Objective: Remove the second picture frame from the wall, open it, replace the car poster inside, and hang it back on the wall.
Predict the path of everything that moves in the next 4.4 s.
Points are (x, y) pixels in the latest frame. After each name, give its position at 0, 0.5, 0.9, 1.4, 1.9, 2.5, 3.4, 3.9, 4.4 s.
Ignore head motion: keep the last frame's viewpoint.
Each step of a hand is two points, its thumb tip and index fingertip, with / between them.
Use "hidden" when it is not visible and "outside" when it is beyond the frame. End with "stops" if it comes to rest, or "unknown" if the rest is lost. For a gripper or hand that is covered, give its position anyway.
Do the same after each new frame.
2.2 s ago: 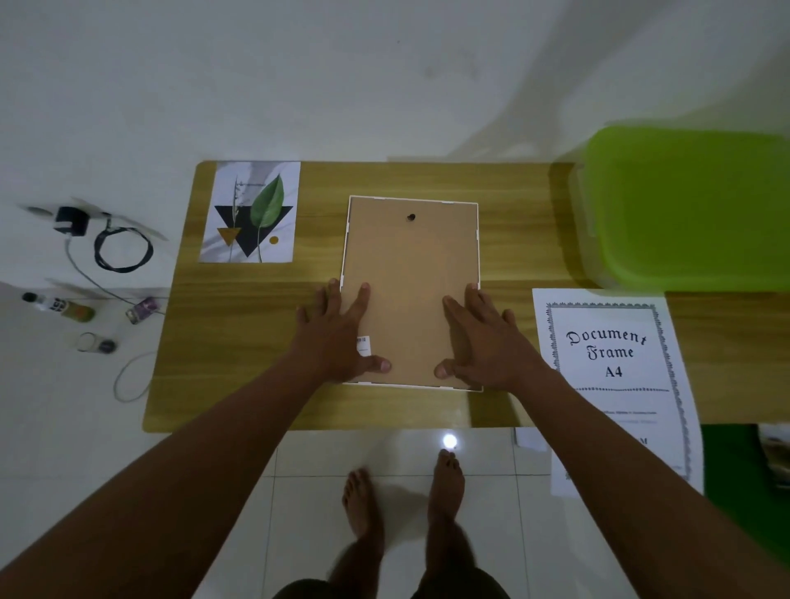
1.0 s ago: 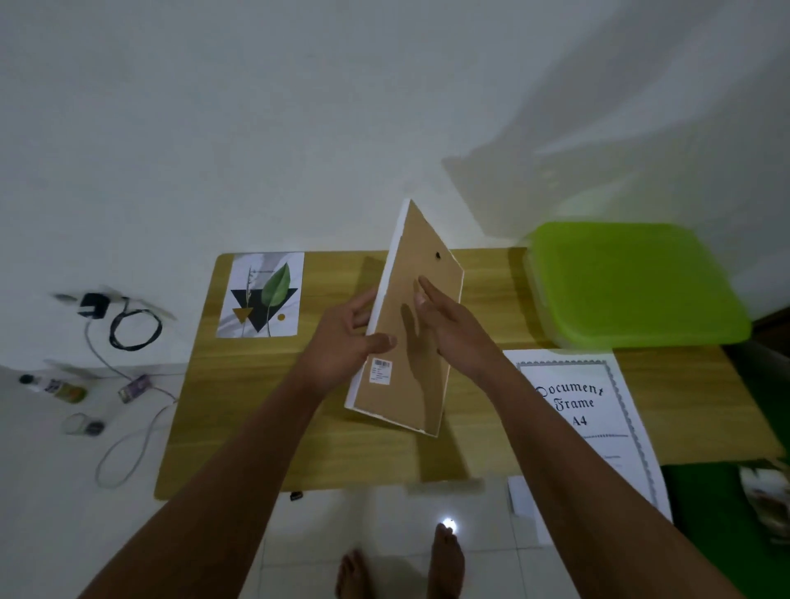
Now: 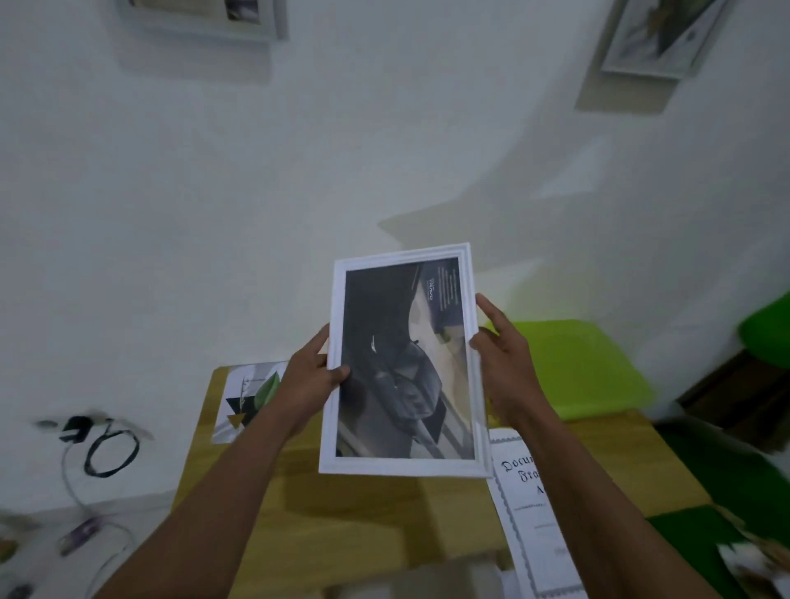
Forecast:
white picture frame with car poster: (402, 361) (435, 210) (456, 114) (450, 63) (450, 60) (449, 70) stops
left hand: (349, 369)/(341, 321) (367, 199)/(350, 123) (406, 102)/outside (397, 55)/outside (400, 57)/outside (399, 68)/outside (402, 68)/outside (419, 65)/outside (496, 3)/outside
right hand: (476, 341)/(473, 297) (503, 216)/(544, 124) (519, 111)/(574, 10) (507, 47)/outside (502, 48)/outside (501, 55)/outside (499, 61)/outside (503, 59)/outside (563, 40)/outside

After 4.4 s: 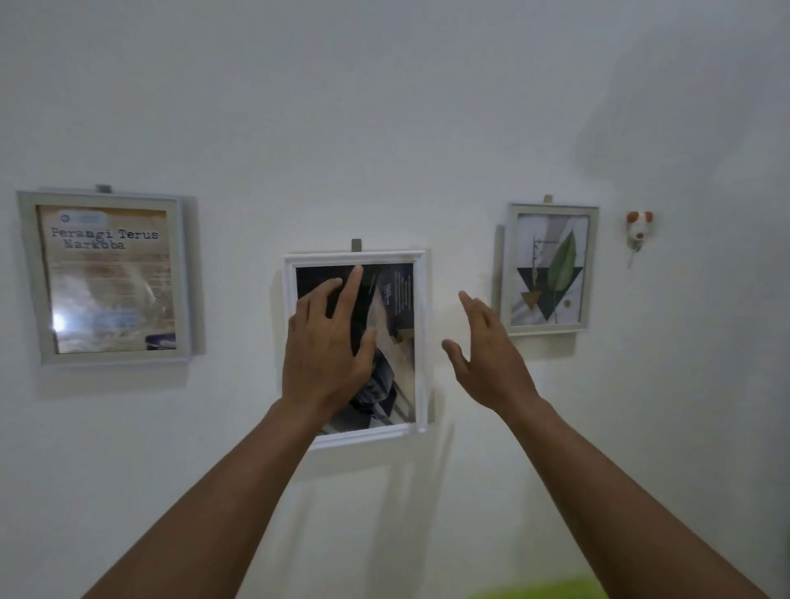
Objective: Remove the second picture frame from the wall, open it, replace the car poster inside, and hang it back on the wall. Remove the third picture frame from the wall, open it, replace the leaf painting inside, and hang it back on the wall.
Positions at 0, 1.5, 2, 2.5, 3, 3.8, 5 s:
small grey picture frame: (551, 269) (555, 284) outside outside outside outside outside
leaf art print: (551, 270) (555, 284) outside outside hidden hidden hidden
left hand: (372, 328)/(351, 268) (512, 296)/(493, 232) outside/(284, 550) outside outside outside outside
right hand: (447, 338)/(466, 290) (593, 295)/(613, 236) outside/(449, 546) outside outside outside outside

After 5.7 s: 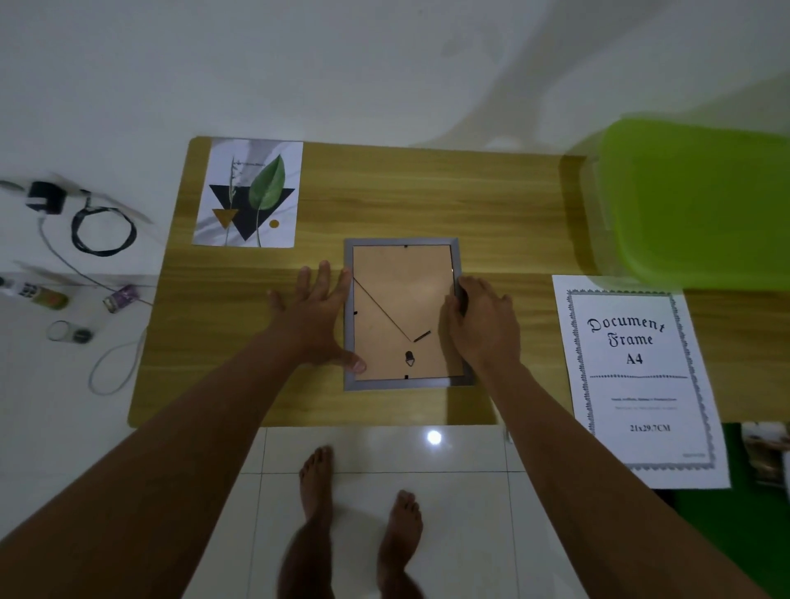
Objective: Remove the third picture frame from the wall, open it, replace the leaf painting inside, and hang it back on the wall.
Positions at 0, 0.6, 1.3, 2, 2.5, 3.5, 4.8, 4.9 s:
left hand: (366, 368)/(346, 267) (365, 371)/(347, 265) (364, 370)/(346, 264) (359, 367)/(347, 263) (347, 365)/(345, 258) (346, 365)/(340, 257) (352, 368)/(350, 269) (352, 369)/(349, 268)
right hand: (457, 295)/(459, 293) (419, 249)/(415, 242) (410, 236)/(406, 237) (377, 303)/(388, 263) (362, 307)/(369, 276) (358, 303)/(352, 292) (405, 386)/(405, 369) (406, 384)/(404, 369)

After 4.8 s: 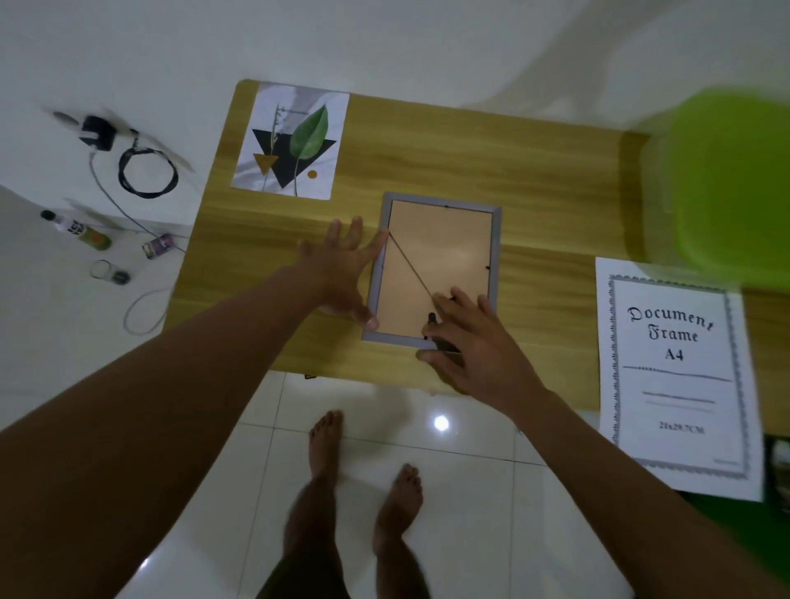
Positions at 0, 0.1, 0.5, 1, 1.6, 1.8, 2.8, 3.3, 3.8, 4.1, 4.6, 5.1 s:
right hand: (428, 350)/(429, 335) (429, 350)/(429, 335) (431, 349)/(428, 338) (467, 291)/(477, 268) (494, 262)/(493, 254) (494, 261)/(493, 251) (483, 262)/(492, 253) (425, 273)/(445, 279) (421, 269)/(441, 266) (424, 275)/(445, 259) (421, 269)/(456, 254) (421, 265)/(452, 252)

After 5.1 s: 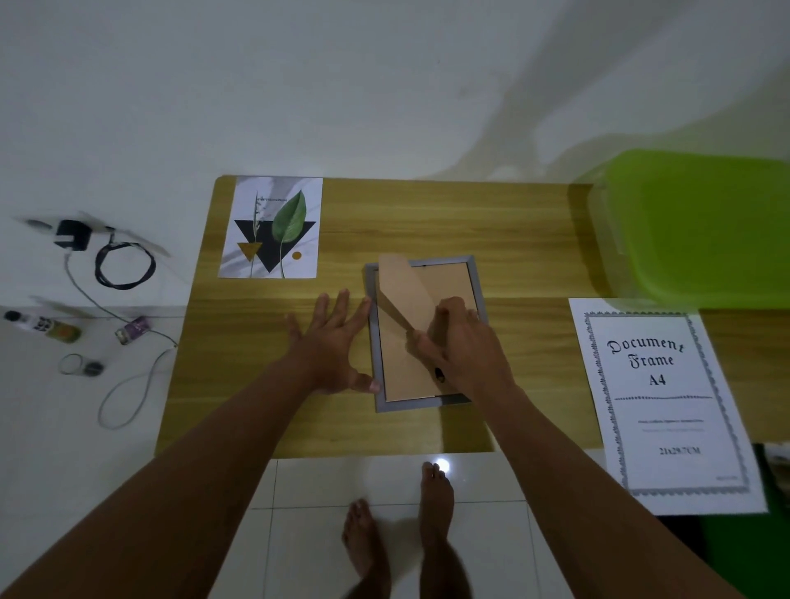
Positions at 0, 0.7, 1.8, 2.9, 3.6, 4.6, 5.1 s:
brown backing board with stand: (427, 330) (429, 329) (429, 330) (432, 329) (526, 242) (533, 238) (533, 238)
left hand: (382, 388)/(367, 296) (380, 388)/(368, 297) (381, 386)/(369, 295) (382, 389)/(368, 296) (376, 382)/(367, 291) (374, 382)/(368, 293) (376, 370)/(369, 294)
right hand: (414, 332)/(441, 314) (418, 329)/(433, 288) (425, 348)/(431, 315) (429, 344)/(451, 321) (522, 250)/(538, 245) (459, 283)/(480, 246) (417, 359)/(437, 299)

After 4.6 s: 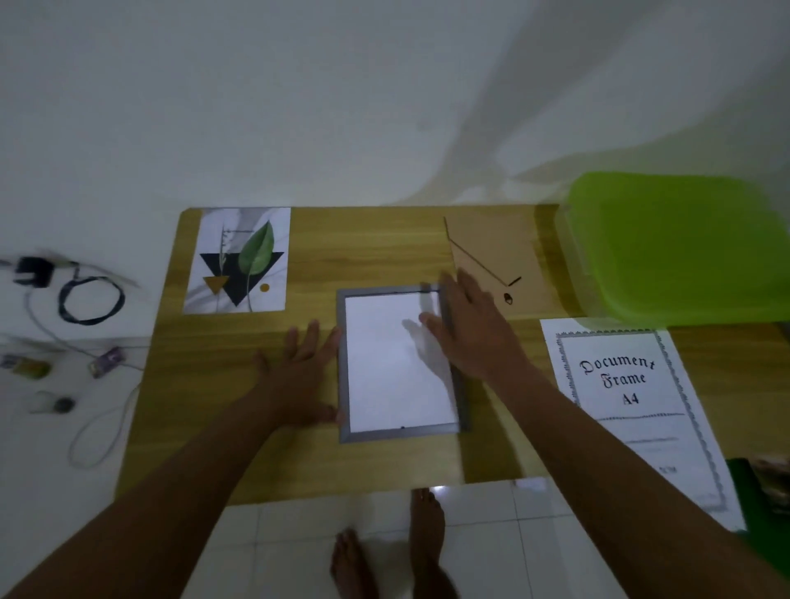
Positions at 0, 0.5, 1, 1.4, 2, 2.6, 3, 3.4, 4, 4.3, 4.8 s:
leaf art print: (399, 361) (397, 362) (387, 350) (386, 347) (508, 401) (648, 430) (628, 418) (634, 417) (636, 411) stops
left hand: (345, 417)/(337, 324) (347, 405)/(337, 325) (360, 356)/(345, 334) (395, 363)/(399, 320) (470, 400)/(434, 339) (632, 430)/(597, 375) (615, 414)/(597, 373) (625, 421)/(599, 371) (606, 407)/(574, 359) (520, 365)/(476, 322) (220, 299)/(190, 274)
right hand: (426, 312)/(446, 273) (387, 392)/(406, 328) (386, 381)/(397, 341) (399, 319)/(385, 322) (600, 393)/(581, 357) (701, 432)/(698, 393) (672, 426)/(673, 398) (664, 440)/(673, 404) (664, 408)/(663, 367) (584, 368)/(579, 324) (293, 285)/(304, 251)

